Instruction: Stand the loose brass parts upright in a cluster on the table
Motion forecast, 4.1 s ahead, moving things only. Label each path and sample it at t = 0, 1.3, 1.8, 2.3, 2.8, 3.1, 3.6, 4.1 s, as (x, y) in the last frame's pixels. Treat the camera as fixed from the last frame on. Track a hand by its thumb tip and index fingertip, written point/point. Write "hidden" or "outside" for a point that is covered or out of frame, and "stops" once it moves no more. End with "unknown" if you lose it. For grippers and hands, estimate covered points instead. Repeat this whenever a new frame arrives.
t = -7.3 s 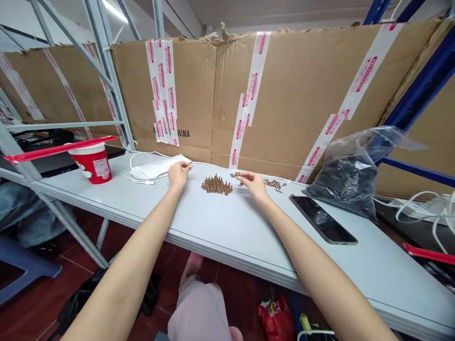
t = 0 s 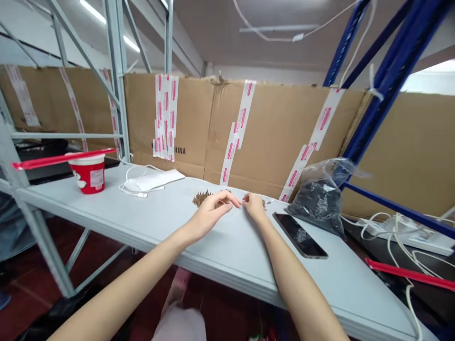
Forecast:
left hand: (233, 203)/(238, 207) (224, 194)/(223, 194) (225, 195)/(224, 194) (223, 194)/(226, 193) (223, 195)/(224, 194) (224, 194)/(220, 194) (201, 177)/(199, 180) (178, 188)/(177, 189)

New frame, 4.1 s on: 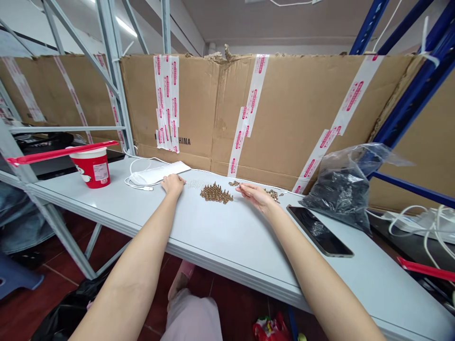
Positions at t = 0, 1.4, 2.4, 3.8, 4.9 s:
small brass part: (237, 188) (230, 200) (231, 201) (233, 201) hidden
left hand: (185, 181)/(184, 182) (188, 180)/(189, 181) (192, 180)/(191, 181) (185, 178)/(187, 178) (200, 174)/(207, 167)
right hand: (239, 185)/(241, 186) (231, 200)/(231, 200) (233, 200)/(233, 199) (235, 200)/(238, 203) (245, 189)/(243, 186)

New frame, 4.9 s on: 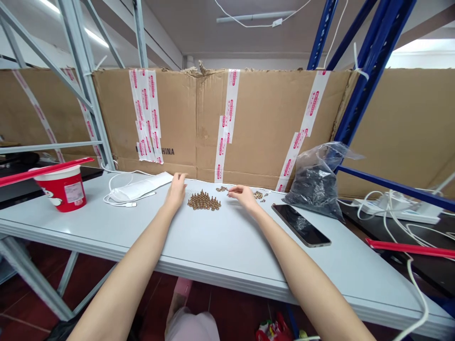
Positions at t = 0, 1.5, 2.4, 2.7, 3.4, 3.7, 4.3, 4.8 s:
small brass part: (228, 193) (216, 188) stops
left hand: (185, 184)/(191, 176) (215, 192)/(214, 192) (215, 193)/(211, 193) (213, 193)/(213, 195) (215, 194)/(214, 195) (213, 191)/(209, 195) (178, 184)/(177, 186) (170, 192)/(168, 193)
right hand: (230, 194)/(228, 191) (219, 192)/(219, 186) (218, 191)/(222, 188) (218, 192)/(221, 190) (217, 192)/(221, 189) (218, 192)/(221, 190) (217, 194)/(219, 193) (220, 190)/(216, 191)

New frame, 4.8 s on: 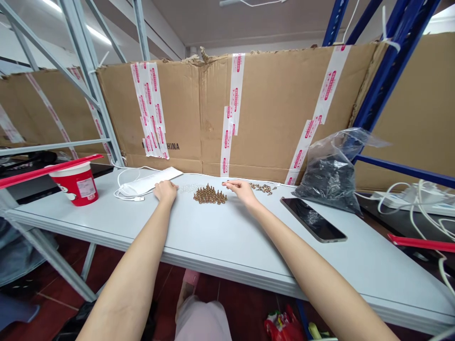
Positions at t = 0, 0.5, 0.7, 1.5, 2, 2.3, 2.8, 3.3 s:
small brass part: (224, 184) (223, 184) (223, 184) (221, 192) (219, 194) (220, 196) (225, 200) (225, 199)
right hand: (226, 184)/(222, 185) (224, 187)/(222, 187) (223, 187)/(222, 187) (222, 192)/(221, 192) (221, 195)/(220, 196) (222, 196)/(222, 198) (227, 199)/(227, 201) (227, 198)/(226, 198)

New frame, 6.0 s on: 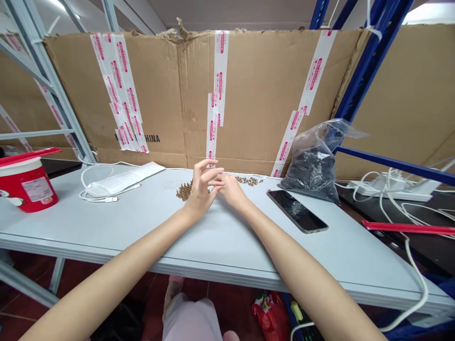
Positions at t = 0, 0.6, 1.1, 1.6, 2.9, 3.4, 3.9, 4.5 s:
left hand: (221, 184)/(222, 169) (212, 176)/(218, 180) (212, 178)/(213, 173) (204, 175)/(201, 172) (212, 181)/(210, 184) stops
right hand: (217, 184)/(214, 187) (216, 185)/(212, 187) (214, 185)/(210, 186) (214, 185)/(210, 186) (210, 179)/(214, 177) (212, 181)/(214, 177) (210, 180)/(211, 175) (211, 180)/(214, 177)

